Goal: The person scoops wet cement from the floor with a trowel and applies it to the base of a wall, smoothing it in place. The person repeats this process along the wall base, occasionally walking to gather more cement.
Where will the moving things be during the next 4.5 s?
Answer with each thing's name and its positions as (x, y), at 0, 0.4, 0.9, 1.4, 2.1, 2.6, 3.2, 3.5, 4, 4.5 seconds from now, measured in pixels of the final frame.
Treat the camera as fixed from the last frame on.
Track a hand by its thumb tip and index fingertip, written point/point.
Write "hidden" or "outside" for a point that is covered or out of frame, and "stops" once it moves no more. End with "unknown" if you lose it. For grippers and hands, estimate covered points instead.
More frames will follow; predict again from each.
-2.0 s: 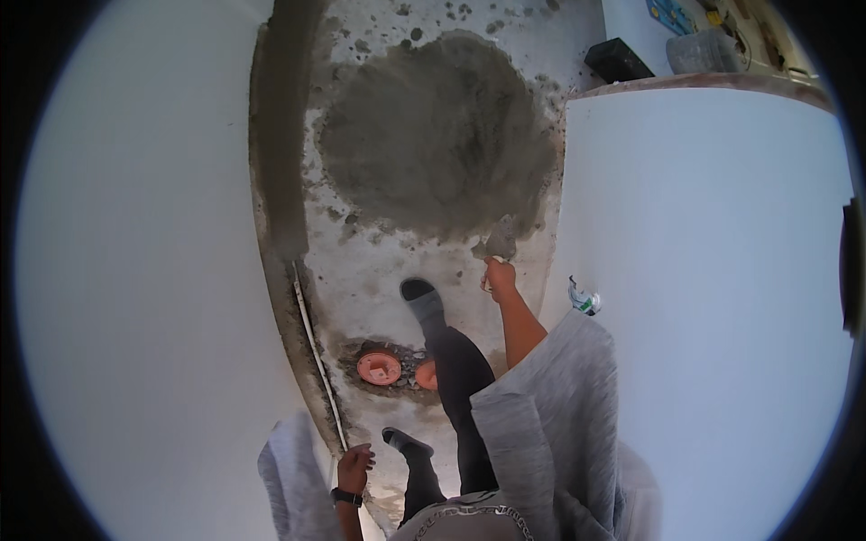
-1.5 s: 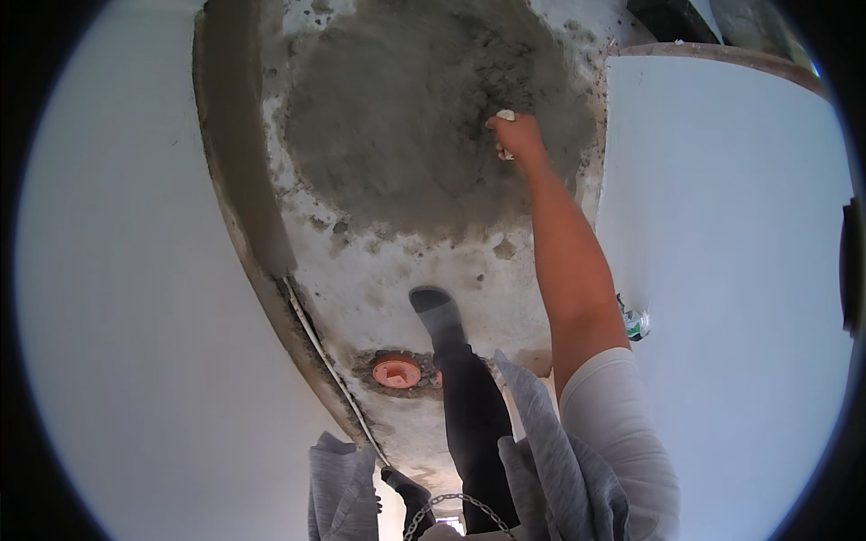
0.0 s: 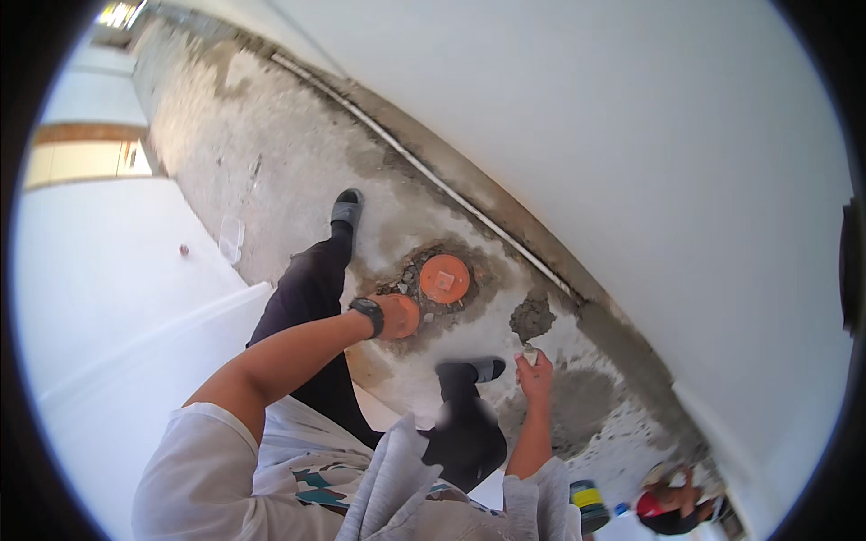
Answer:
metal trowel with white handle: (528, 335) (407, 182) (296, 80) (297, 70) (465, 211) (559, 445) (523, 455) (518, 444) (533, 432) (541, 441)
left hand: (392, 326)/(396, 321) (403, 324)/(410, 322) (352, 215)/(362, 221) (332, 196)/(341, 205) (375, 247)/(373, 247) (473, 243)/(462, 236) (530, 243)/(523, 236) (537, 240)/(530, 234) (463, 192)/(458, 189) (510, 225)/(504, 219)
right hand: (518, 356)/(521, 358) (407, 197)/(414, 200) (297, 88)/(302, 92) (299, 90)/(306, 83) (444, 239)/(468, 249) (551, 436)/(547, 442) (518, 444)/(513, 446) (503, 440)/(501, 445) (528, 430)/(522, 432) (536, 442)/(532, 444)

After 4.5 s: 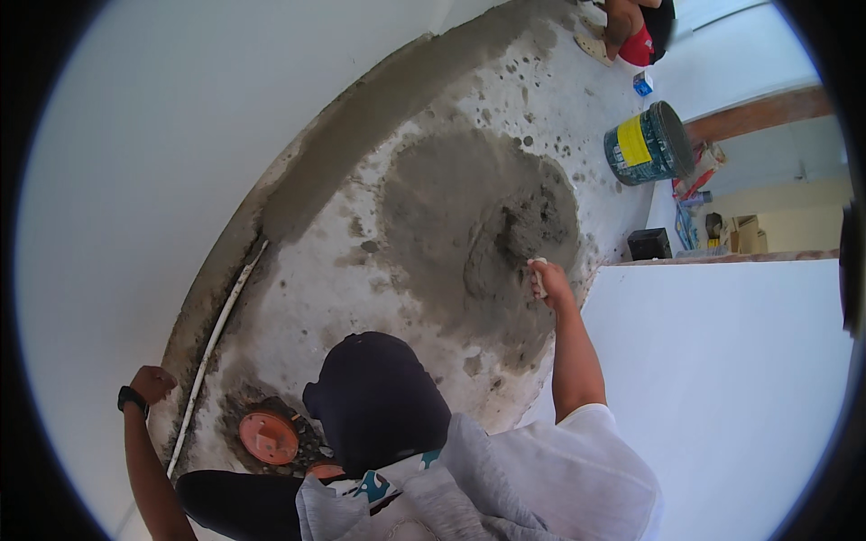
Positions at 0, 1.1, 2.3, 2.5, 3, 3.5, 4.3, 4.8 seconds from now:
metal trowel with white handle: (529, 254) (164, 397) (163, 479) (154, 459) (399, 277) (574, 282) (482, 323) (500, 235)
left hand: (172, 383)/(169, 388) (272, 497)/(270, 486) (236, 511)/(237, 500) (231, 502)/(232, 495) (225, 452)/(221, 451) (234, 442)/(233, 447) (254, 442)/(251, 448) (229, 433)/(227, 437)
right hand: (530, 263)/(533, 268) (172, 403)/(172, 391) (172, 482)/(166, 473) (168, 466)/(162, 451) (407, 324)/(426, 301) (562, 296)/(568, 299) (478, 326)/(474, 338) (503, 234)/(500, 247)

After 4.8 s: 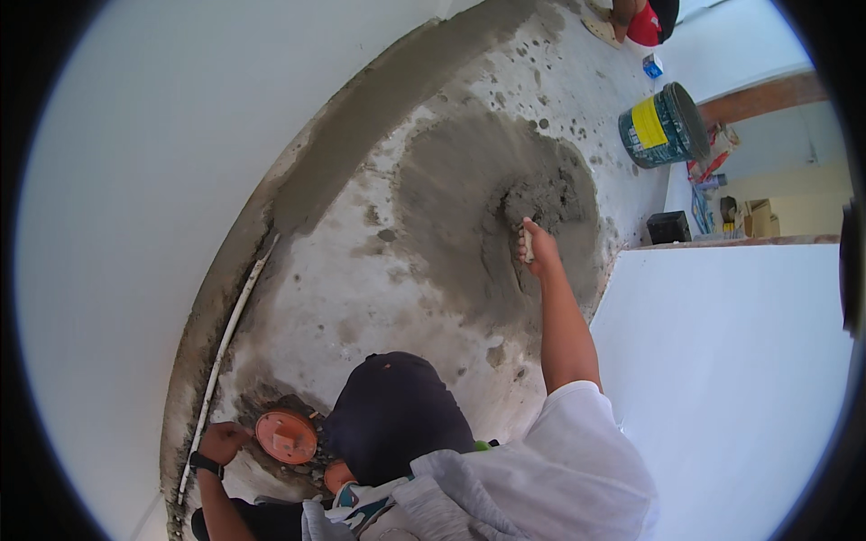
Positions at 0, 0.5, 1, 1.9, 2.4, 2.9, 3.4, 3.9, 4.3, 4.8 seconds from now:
metal trowel with white handle: (522, 220) (531, 244) (272, 356) (173, 500) (178, 485) (400, 285) (558, 310) (536, 203) (544, 220) (541, 232)
left hand: (247, 435)/(245, 439) (223, 443)/(220, 440) (299, 499)/(299, 495) (276, 487)/(277, 485) (286, 519)/(285, 515) (264, 465)/(260, 459) (261, 435)/(258, 442) (224, 413)/(224, 415) (162, 442)/(164, 439) (192, 506)/(196, 508)
right hand: (525, 219)/(522, 233) (535, 246)/(535, 261) (281, 369)/(303, 366) (187, 504)/(180, 498) (191, 489)/(187, 478) (416, 323)/(436, 314) (552, 316)/(553, 330) (539, 205)/(543, 222) (545, 222)/(549, 236) (539, 246)/(553, 263)

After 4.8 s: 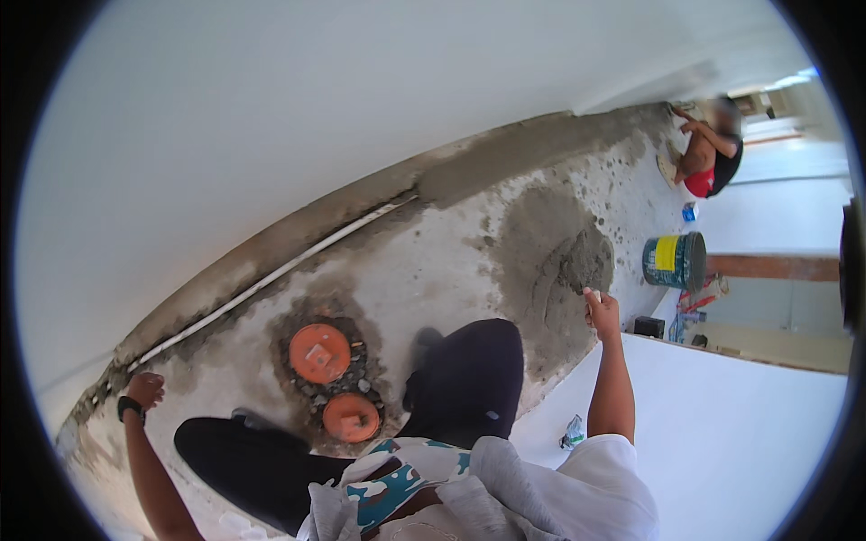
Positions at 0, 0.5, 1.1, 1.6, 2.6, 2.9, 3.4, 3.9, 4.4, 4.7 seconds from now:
metal trowel with white handle: (590, 283) (262, 299) hidden (72, 437) (92, 410) (86, 412) (104, 409) (127, 391) (131, 375) (132, 386)
left hand: (159, 380)/(161, 384) (246, 511)/(251, 506) outside unknown
right hand: (586, 290)/(588, 303) (292, 340)/(324, 344) unknown

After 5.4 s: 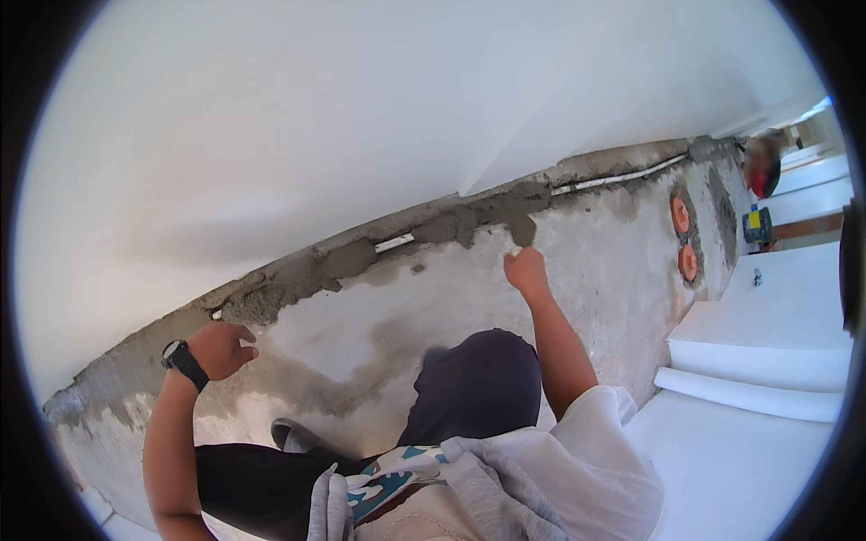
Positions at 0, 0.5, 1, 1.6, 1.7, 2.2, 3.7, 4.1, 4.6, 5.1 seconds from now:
metal trowel with white handle: (522, 235) (492, 241) (444, 248) (443, 265) (462, 281) (396, 276) (303, 317) (288, 307) (307, 285) (277, 290)
left hand: (252, 350)/(248, 340) (224, 360)/(223, 350) (222, 359)/(220, 353) (256, 351)/(254, 347) (244, 342)/(244, 335) (145, 358)/(147, 345) (210, 485)/(212, 492) (207, 475)/(206, 484) (106, 414)/(103, 417) (194, 475)/(194, 474)
right hand: (509, 258)/(515, 263) (481, 262)/(490, 268) (453, 274)/(466, 273) (425, 293)/(439, 296) (431, 302)/(442, 310) (371, 304)/(387, 307) (285, 342)/(302, 340) (285, 341)/(298, 328) (316, 309)/(319, 294) (288, 309)/(290, 291)

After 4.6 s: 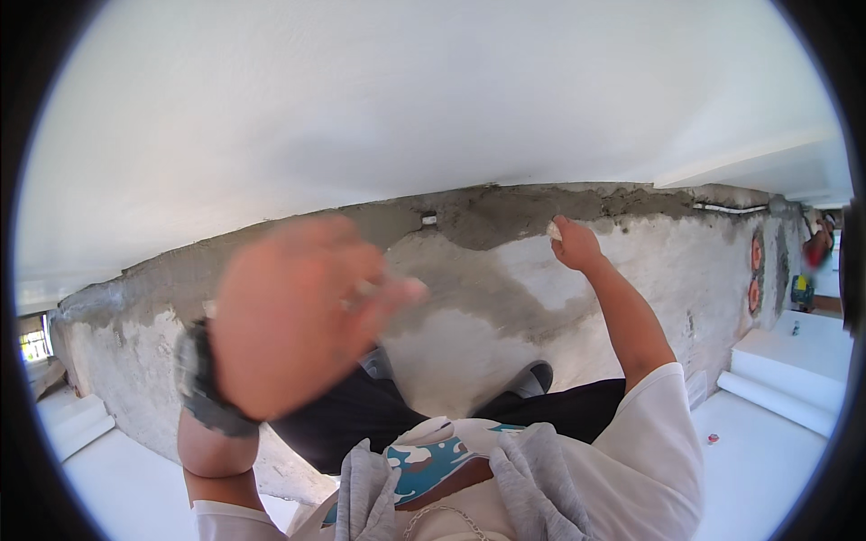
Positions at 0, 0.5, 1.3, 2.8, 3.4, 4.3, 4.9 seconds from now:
metal trowel with white handle: (548, 216) (499, 214) (516, 215) (497, 226) (474, 235) (475, 223) (447, 230)
left hand: (386, 298)/(350, 306) (449, 399)/(444, 398) (461, 381)/(463, 376) (479, 406)/(480, 400) (485, 412)/(484, 407) (496, 410)/(496, 398) (484, 391)/(485, 378)
right hand: (552, 239)/(557, 226) (509, 234)/(513, 219) (532, 235)/(532, 217) (517, 246)/(520, 235) (484, 257)/(497, 248) (478, 242)/(491, 241) (458, 244)/(470, 241)

